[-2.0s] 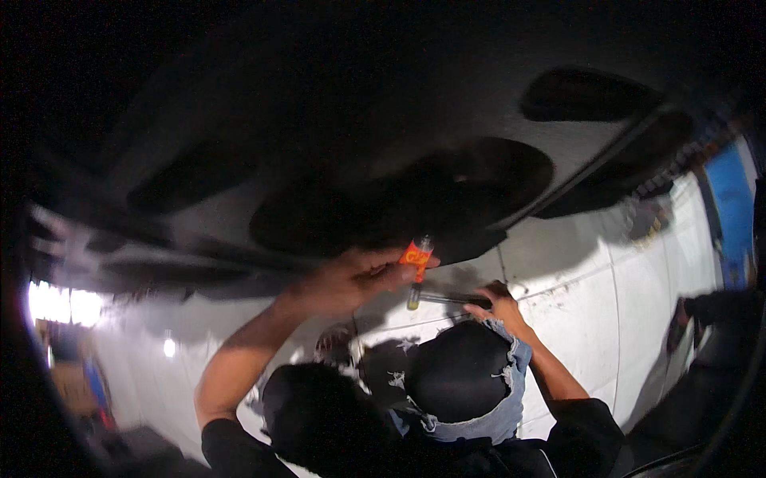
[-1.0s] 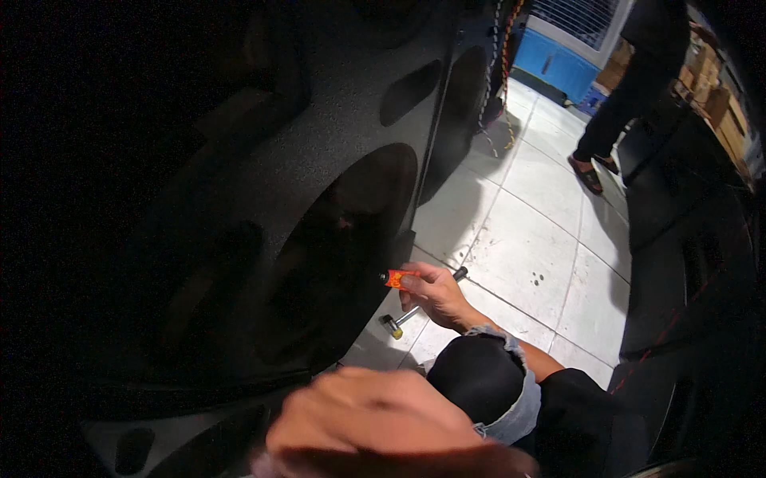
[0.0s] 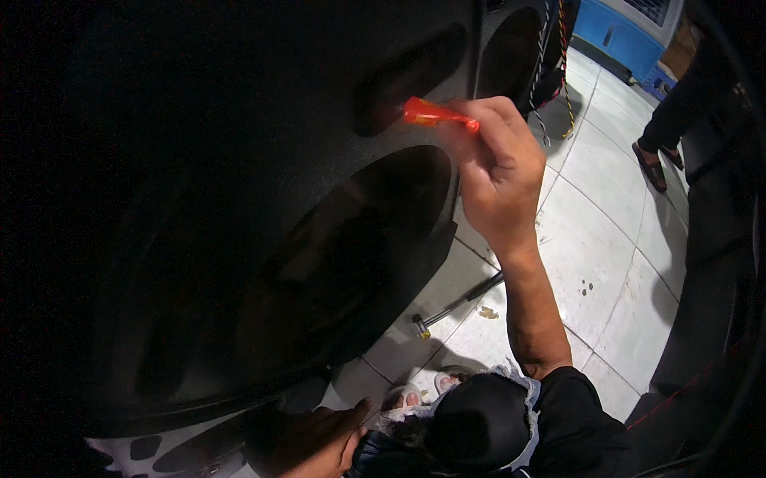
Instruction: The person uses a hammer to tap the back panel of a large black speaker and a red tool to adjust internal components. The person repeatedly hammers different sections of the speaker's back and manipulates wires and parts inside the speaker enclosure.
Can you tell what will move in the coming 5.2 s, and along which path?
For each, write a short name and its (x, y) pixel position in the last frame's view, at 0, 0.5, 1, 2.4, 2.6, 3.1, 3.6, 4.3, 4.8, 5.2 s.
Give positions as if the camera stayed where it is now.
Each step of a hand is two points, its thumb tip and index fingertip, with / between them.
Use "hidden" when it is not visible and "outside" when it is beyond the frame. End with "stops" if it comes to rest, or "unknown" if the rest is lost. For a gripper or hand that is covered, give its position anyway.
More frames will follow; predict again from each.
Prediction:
orange glue tube: (436, 115) (446, 103) (472, 82) (473, 44) (448, 59) (421, 112) (494, 86) (232, 369) (263, 359) (275, 352)
left hand: (337, 425)/(352, 410) (341, 438)/(346, 407) (347, 437)/(352, 411) (347, 437)/(352, 417) (353, 435)/(358, 415) (382, 437)/(372, 419) (356, 465)/(347, 443) outside outside outside
right hand: (448, 125)/(451, 103) (459, 119)/(468, 95) (484, 97)/(487, 77) (481, 55)/(485, 36) (461, 75)/(467, 58) (436, 128)/(446, 104) (500, 96)/(501, 85) (242, 379)/(224, 364) (275, 377)/(273, 358) (286, 364)/(284, 348)

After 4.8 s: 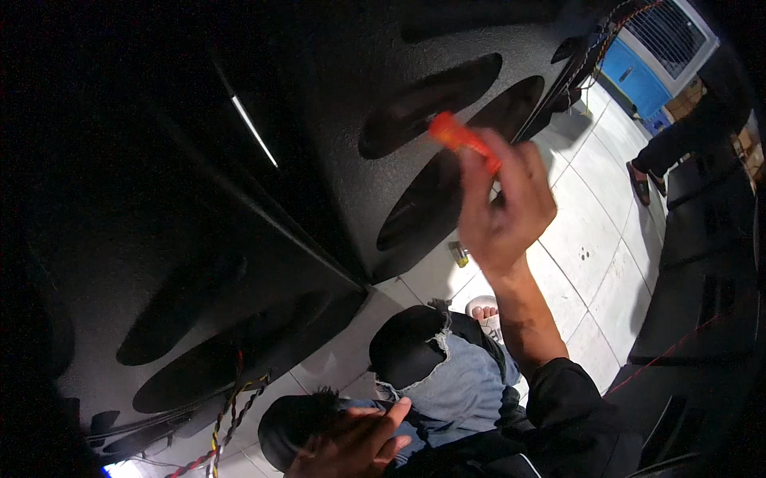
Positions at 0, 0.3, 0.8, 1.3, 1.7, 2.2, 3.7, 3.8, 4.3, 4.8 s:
orange glue tube: (461, 139) (462, 142) (478, 141) (459, 128) (440, 133) (475, 113) (449, 220) (433, 255) (388, 301) (413, 303)
left hand: (397, 441)/(400, 407) (393, 437)/(398, 406) (394, 436)/(400, 408) (392, 435)/(396, 409) (388, 437)/(393, 409) (387, 438)/(394, 410) (386, 397)/(377, 360) (395, 369)/(378, 331) (418, 317)/(400, 297) (425, 303)/(421, 305)
right hand: (467, 157)/(474, 137) (470, 154)/(479, 136) (475, 155)/(483, 137) (467, 142)/(480, 118) (465, 140)/(478, 114) (485, 125)/(496, 104) (463, 219)/(450, 213) (439, 258)/(431, 248) (411, 290)/(403, 285) (422, 184)/(420, 161)

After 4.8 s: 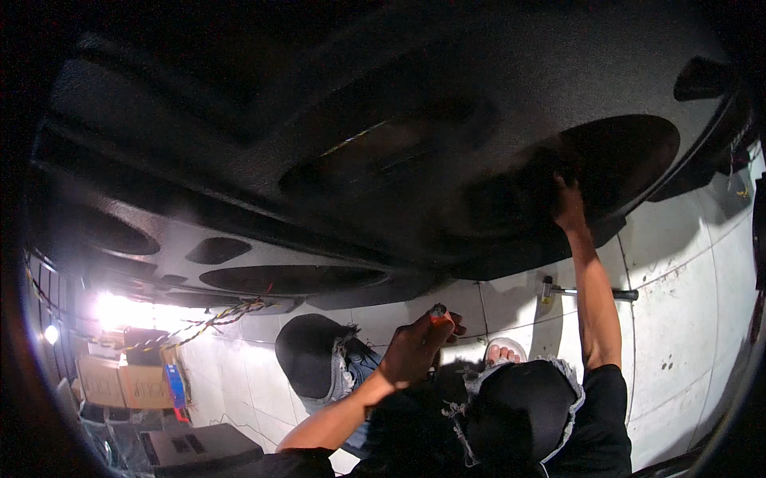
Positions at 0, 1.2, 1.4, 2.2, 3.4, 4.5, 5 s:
orange glue tube: (440, 317) (443, 329) (443, 328) (440, 328) (434, 348) (355, 369) (341, 375)
black oval plastic port tube: hidden hidden hidden (736, 130) (704, 113) (722, 140) (722, 140)
black oval plastic port tube: hidden hidden hidden hidden hidden (569, 277) (495, 281)
left hand: (446, 324)/(452, 322) (451, 336)/(457, 332) (449, 338)/(455, 331) (446, 347)/(449, 336) (435, 352)/(450, 347) (360, 373)/(381, 359) (348, 384)/(370, 373)

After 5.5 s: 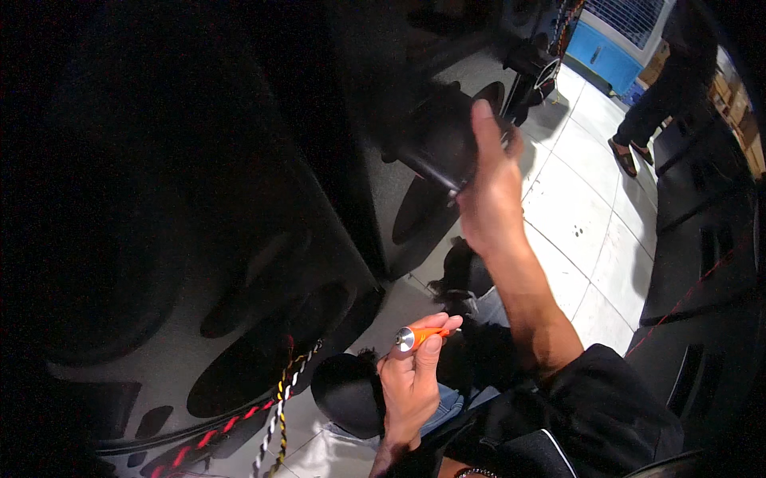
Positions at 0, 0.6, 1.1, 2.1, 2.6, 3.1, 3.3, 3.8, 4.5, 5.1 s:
orange glue tube: (423, 337) (424, 342) (356, 272) (464, 301) (470, 306) (472, 328) (474, 323) (472, 325) (464, 332) (468, 336)
mallet with yellow tip: (466, 247) (466, 247) (466, 247) (476, 258) (529, 102) (557, 124) (577, 174) (524, 100) (554, 121) (552, 143)
black oval plastic port tube: (440, 143) (427, 129) (433, 153) (515, 151) stops
left hand: (432, 334)/(439, 320) (432, 341)/(443, 324) (379, 276)/(374, 250) (477, 296)/(476, 289) (486, 299)/(468, 297) (482, 316)/(469, 307) (487, 312)/(472, 303) (486, 316)/(473, 307) (476, 320)/(465, 309) (481, 322)/(468, 312)
right hand: (483, 111)/(491, 126) (462, 112)/(476, 94) (440, 114)/(478, 96) (488, 256)/(492, 255) (551, 130)/(537, 125) (568, 136)/(549, 141) (582, 174)/(561, 169) (550, 122)/(536, 128) (551, 121)/(534, 130) (559, 150)/(540, 155)

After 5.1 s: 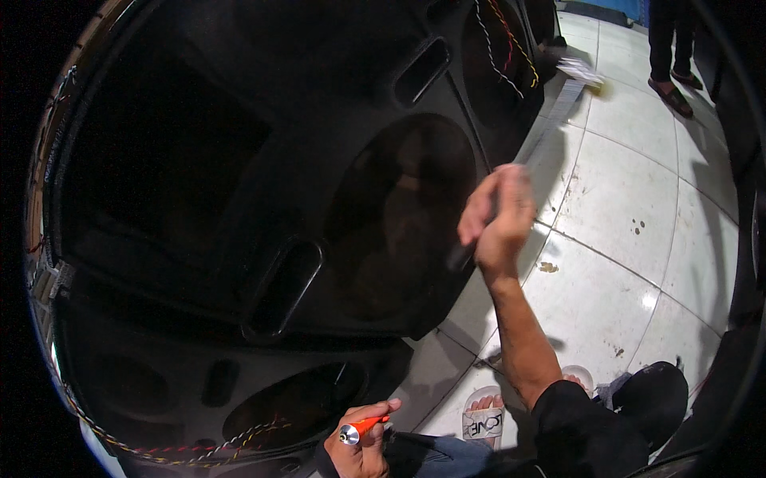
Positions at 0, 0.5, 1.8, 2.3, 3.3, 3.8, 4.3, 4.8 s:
mallet with yellow tip: (539, 141) (541, 179) (521, 112) (525, 107) (534, 168) (469, 98) (496, 100) (495, 136)
right hand: (512, 168)/(485, 188) (496, 187)/(473, 212) (496, 136)/(475, 163) (489, 117)/(470, 140) (471, 177)/(453, 196) (465, 118)/(453, 151) (461, 120)/(444, 145) (457, 159)/(436, 182)

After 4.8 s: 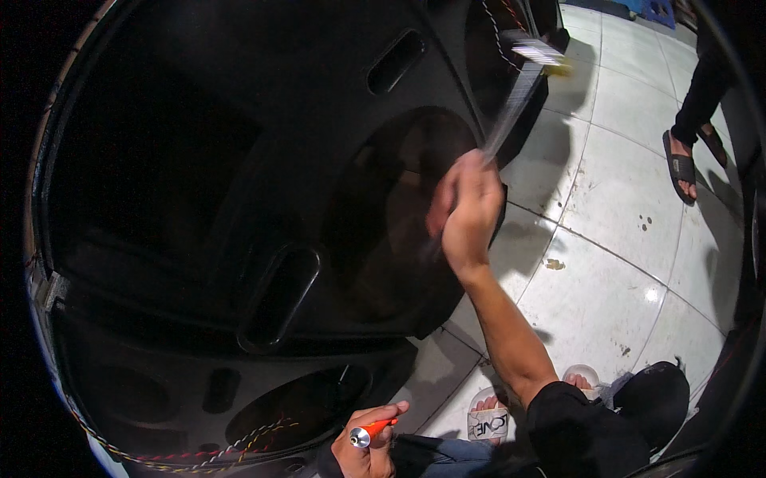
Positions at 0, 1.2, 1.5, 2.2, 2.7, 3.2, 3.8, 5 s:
orange glue tube: (372, 430) (369, 434) (372, 424) outside outside (300, 477) (282, 466) (297, 474)
mallet with yellow tip: (499, 131) (504, 104) (511, 95) (488, 151) (414, 290) (480, 334) (419, 353) (349, 335)
left hand: (385, 420)/(388, 407) (382, 425)/(390, 413) (385, 416)/(393, 403) (351, 477)/(351, 467) outside/(331, 468) outside/(317, 463) (294, 468)/(307, 452) outside/(314, 462)
right hand: (459, 155)/(438, 179) (479, 119)/(465, 144) (482, 111)/(469, 134) (470, 176)/(452, 203) (411, 351)/(407, 346) (443, 349)/(424, 345) (390, 387)/(387, 383) (359, 380)/(375, 380)

